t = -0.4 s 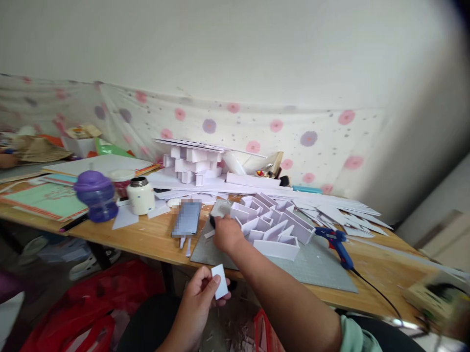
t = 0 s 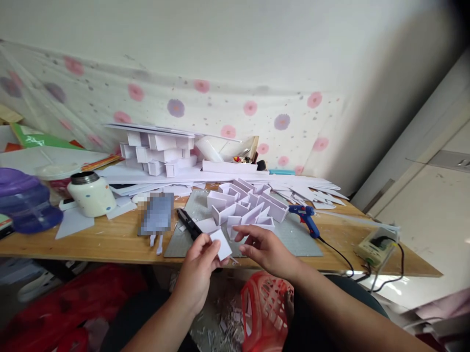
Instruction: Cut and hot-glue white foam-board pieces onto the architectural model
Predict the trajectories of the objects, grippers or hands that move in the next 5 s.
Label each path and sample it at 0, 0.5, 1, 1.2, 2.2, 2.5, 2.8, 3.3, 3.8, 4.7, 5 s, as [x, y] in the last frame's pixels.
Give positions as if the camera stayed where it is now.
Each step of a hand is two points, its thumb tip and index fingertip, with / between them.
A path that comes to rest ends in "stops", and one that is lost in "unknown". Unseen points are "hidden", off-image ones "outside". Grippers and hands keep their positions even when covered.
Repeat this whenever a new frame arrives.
small white foam-board piece: [220, 244] [249, 237] [244, 236] [256, 224] [254, 248] [257, 250] [260, 250] [256, 247] [249, 242] [243, 233] [244, 232]
blue hot glue gun: [305, 217] [305, 217] [305, 215] [317, 209] [301, 246] [307, 249] [307, 250] [306, 252] [305, 255] [307, 252] [304, 247]
left hand: [221, 241]/[216, 251] [250, 233]/[242, 238] [248, 230]/[236, 224] [254, 218]/[247, 213] [251, 236]/[246, 234] [255, 238]/[249, 235] [258, 238]/[252, 234] [253, 235]/[247, 231] [246, 232]/[240, 227] [239, 228]/[228, 226] [240, 229]/[228, 229]
right hand: [239, 248]/[231, 234] [267, 242]/[265, 246] [310, 226]/[312, 219] [313, 212]/[313, 215] [290, 260]/[292, 264] [293, 260]/[301, 267] [297, 262]/[301, 268] [296, 263]/[308, 271] [295, 267]/[304, 278] [294, 265]/[293, 269] [290, 259]/[293, 265]

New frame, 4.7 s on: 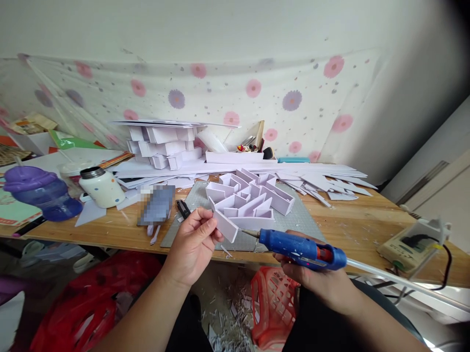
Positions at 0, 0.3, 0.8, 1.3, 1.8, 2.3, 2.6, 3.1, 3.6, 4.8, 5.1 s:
small white foam-board piece: [225, 226] [227, 225] [227, 225] [227, 224] [224, 222] [224, 218] [225, 217] [228, 217] [232, 218] stops
blue hot glue gun: [301, 250] [298, 244] [296, 244] [295, 247] [292, 251] [296, 249] [288, 254] [278, 260] [281, 261] [295, 259] [297, 260]
left hand: [219, 221]/[210, 218] [220, 222]/[211, 221] [220, 222]/[211, 222] [218, 222]/[209, 221] [216, 221]/[208, 219] [212, 220]/[206, 218] [214, 223]/[212, 224] [220, 229]/[217, 228] [223, 228]/[220, 229] [221, 232]/[218, 231] [221, 234]/[218, 232]
right hand: [282, 264]/[282, 268] [280, 258]/[284, 263] [279, 255]/[284, 261] [280, 260]/[281, 259] [281, 260]/[296, 269] [280, 258]/[288, 267] [274, 262]/[278, 269] [275, 268]/[274, 268] [278, 266]/[282, 269] [285, 262]/[292, 266] [287, 263]/[293, 268]

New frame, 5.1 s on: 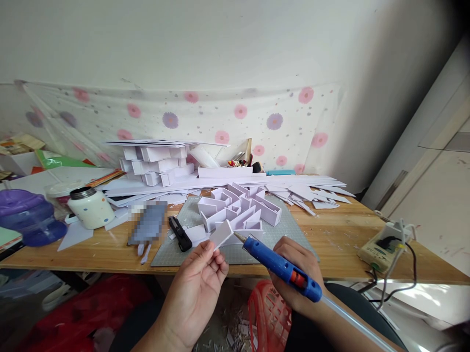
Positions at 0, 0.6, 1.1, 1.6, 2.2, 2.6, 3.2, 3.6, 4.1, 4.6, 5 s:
small white foam-board piece: [221, 234] [221, 235] [222, 239] [223, 245] [218, 243] [205, 240] [203, 233] [204, 225] [208, 229] [211, 232] [214, 234]
blue hot glue gun: [281, 267] [284, 270] [289, 268] [288, 266] [287, 266] [323, 218] [307, 214] [304, 217] stops
left hand: [212, 247]/[210, 246] [211, 246]/[208, 245] [211, 242]/[207, 240] [213, 241]/[209, 239] [210, 240]/[204, 239] [194, 236]/[191, 229] [192, 229]/[189, 223] [205, 215]/[210, 219] [208, 220]/[212, 228] [213, 221]/[217, 229] [216, 225]/[219, 233]
right hand: [273, 271]/[278, 275] [275, 273]/[277, 276] [276, 270]/[281, 277] [274, 266]/[279, 276] [273, 268]/[279, 278] [308, 227]/[308, 227] [306, 222]/[310, 220] [283, 237]/[281, 234] [236, 231]/[231, 233] stops

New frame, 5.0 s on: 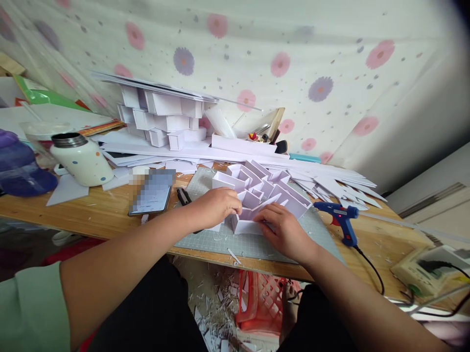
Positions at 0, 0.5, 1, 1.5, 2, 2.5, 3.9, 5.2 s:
left hand: [236, 209]/[238, 219] [238, 209]/[241, 218] [238, 210]/[241, 218] [232, 203]/[245, 193] [228, 228]/[231, 205] [239, 233]/[237, 212] [227, 227]/[236, 219] [236, 227]/[234, 205]
right hand: [262, 222]/[255, 225] [262, 222]/[254, 226] [262, 222]/[255, 226] [258, 221]/[251, 221] [240, 207]/[249, 219] [243, 210]/[246, 220] [244, 212]/[249, 224] [246, 216]/[244, 219]

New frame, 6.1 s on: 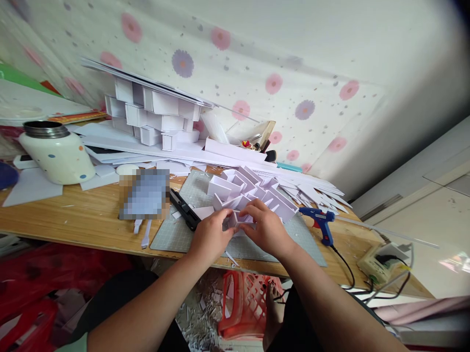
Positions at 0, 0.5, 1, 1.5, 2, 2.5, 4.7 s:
right hand: [245, 224]/[239, 218] [244, 224]/[234, 218] [245, 225]/[233, 218] [244, 224]/[233, 218] [243, 224]/[237, 218] [265, 215]/[264, 209] [276, 225]/[274, 220]

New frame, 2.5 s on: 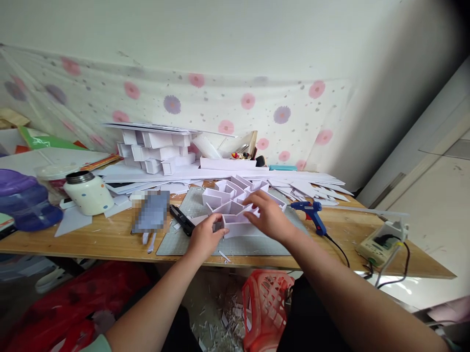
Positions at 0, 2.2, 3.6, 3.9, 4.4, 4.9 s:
left hand: [225, 229]/[224, 219] [225, 234]/[223, 220] [224, 233]/[224, 219] [225, 233]/[224, 219] [219, 228]/[217, 210] [222, 229]/[224, 219]
right hand: [246, 214]/[243, 209] [264, 223]/[263, 219] [261, 225]/[261, 222] [264, 224]/[264, 212] [267, 198]/[269, 195] [271, 200]/[274, 196]

